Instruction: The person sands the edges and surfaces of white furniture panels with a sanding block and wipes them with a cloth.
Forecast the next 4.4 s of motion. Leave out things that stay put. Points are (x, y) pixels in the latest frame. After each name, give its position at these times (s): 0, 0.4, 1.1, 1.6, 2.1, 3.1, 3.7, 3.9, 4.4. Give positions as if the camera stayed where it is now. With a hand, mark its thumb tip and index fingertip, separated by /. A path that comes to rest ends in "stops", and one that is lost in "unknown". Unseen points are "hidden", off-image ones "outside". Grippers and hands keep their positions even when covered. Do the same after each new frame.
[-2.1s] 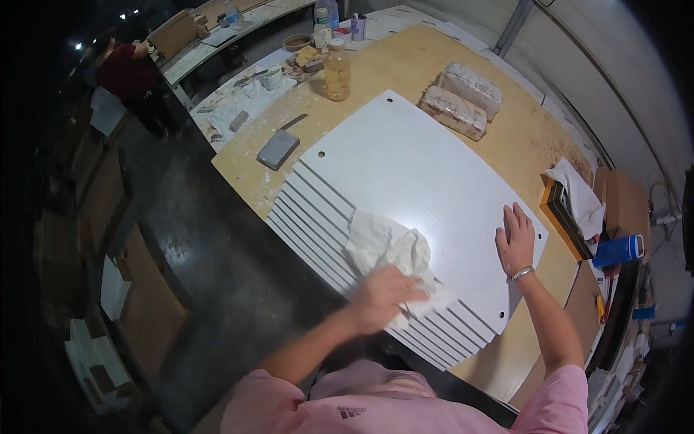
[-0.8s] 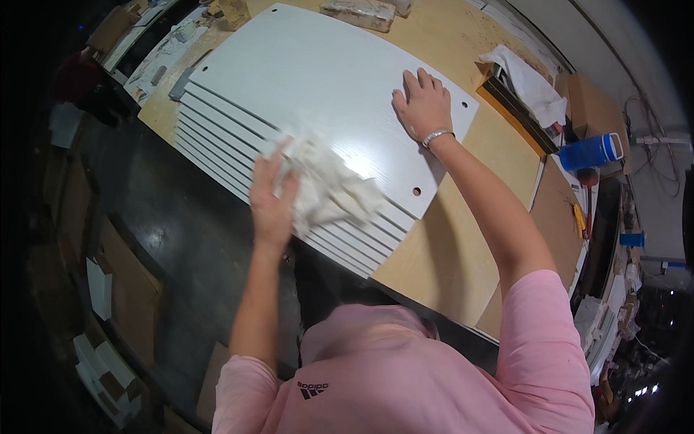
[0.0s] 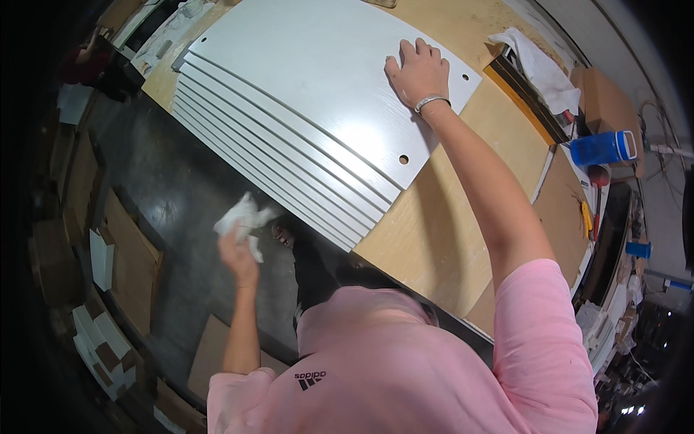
white wiping cloth: (245, 220) (350, 209) (224, 111) (170, 90) (233, 114) (381, 183) (334, 260) (332, 200) (296, 161)
left hand: (250, 232)/(247, 218) (336, 209)/(326, 199) (241, 132)/(227, 121) (178, 104)/(167, 97) (230, 122)/(233, 107) (387, 208)/(395, 188) (328, 270)/(340, 264) (330, 217)/(338, 198) (336, 172)/(340, 161)

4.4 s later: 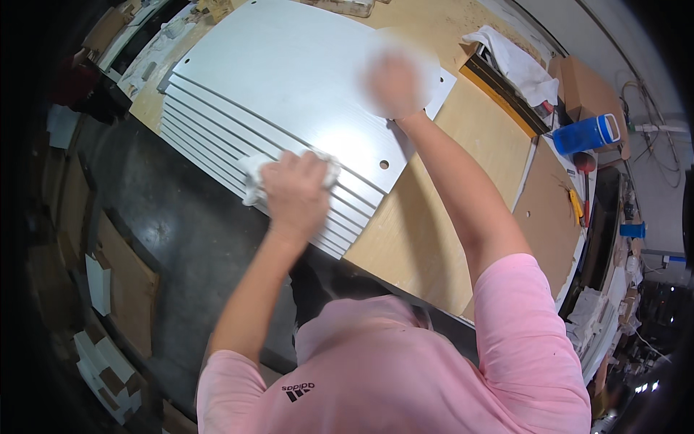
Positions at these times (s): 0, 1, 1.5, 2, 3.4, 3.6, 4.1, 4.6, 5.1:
white wiping cloth: (280, 174) (339, 242) (321, 240) (245, 194) (274, 147) (330, 217) (291, 134) (362, 178) (340, 242)
left hand: (320, 182)/(322, 171) (339, 259)/(353, 248) (328, 246)/(322, 234) (270, 211)/(263, 192) (285, 167)/(279, 146) (327, 233)/(328, 214) (305, 154)/(309, 131) (370, 199)/(376, 165) (320, 246)/(334, 246)
right hand: (368, 75)/(380, 64) (363, 73)/(375, 62) (378, 75)/(388, 67) (379, 70)/(389, 54) (391, 81)/(397, 61) (392, 80)/(399, 61) (390, 81)/(397, 62) (380, 79)/(389, 63) (374, 74)/(384, 59)

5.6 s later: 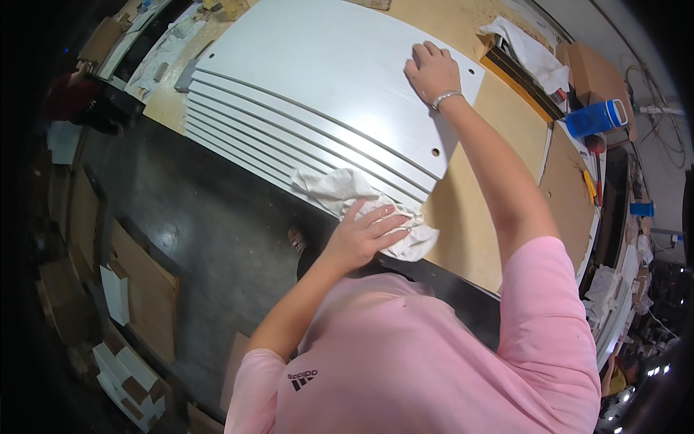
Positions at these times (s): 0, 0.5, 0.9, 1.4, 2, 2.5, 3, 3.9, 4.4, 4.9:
white wiping cloth: (369, 212) (208, 128) (177, 101) (193, 90) (201, 27) hidden hidden hidden hidden hidden
stack of white panels: (331, 103) (331, 103) (331, 103) (331, 103) (331, 103) (335, 113) (335, 125) (334, 147) (347, 156) (352, 146)
left hand: (384, 239)/(402, 232) (215, 141)/(217, 129) (181, 119)/(173, 102) (188, 109)/(189, 89) (265, 8)/outside (398, 38)/(382, 41) (371, 49)/(366, 60) (347, 71)/(353, 77) (344, 79)/(340, 85) (360, 70)/(343, 78)
right hand: (411, 65)/(416, 52) (415, 94)/(424, 77) (422, 96)/(431, 78) (423, 100)/(429, 80) (408, 101)/(418, 81) (284, 227)/(295, 226) (278, 187)/(284, 191) (267, 205)/(269, 198) (265, 205)/(267, 199) (248, 184)/(248, 179)

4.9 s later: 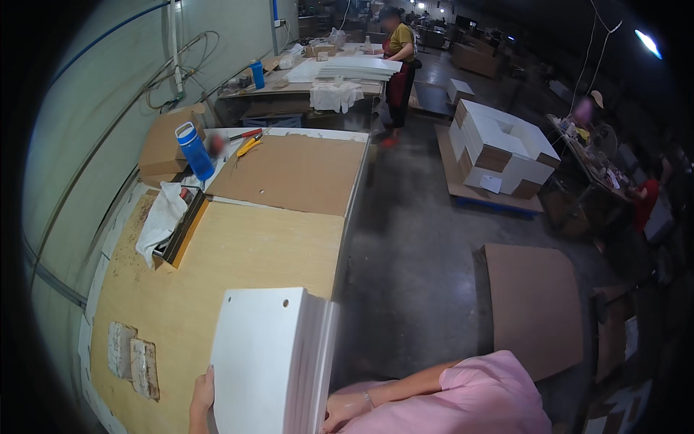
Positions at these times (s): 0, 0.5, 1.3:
stack of white panels: (271, 363) (252, 355) (201, 341)
left hand: (209, 366)/(219, 379) (209, 364)/(210, 376) (178, 426)/(149, 393)
right hand: (320, 431)/(317, 432) outside (182, 400)/(205, 412)

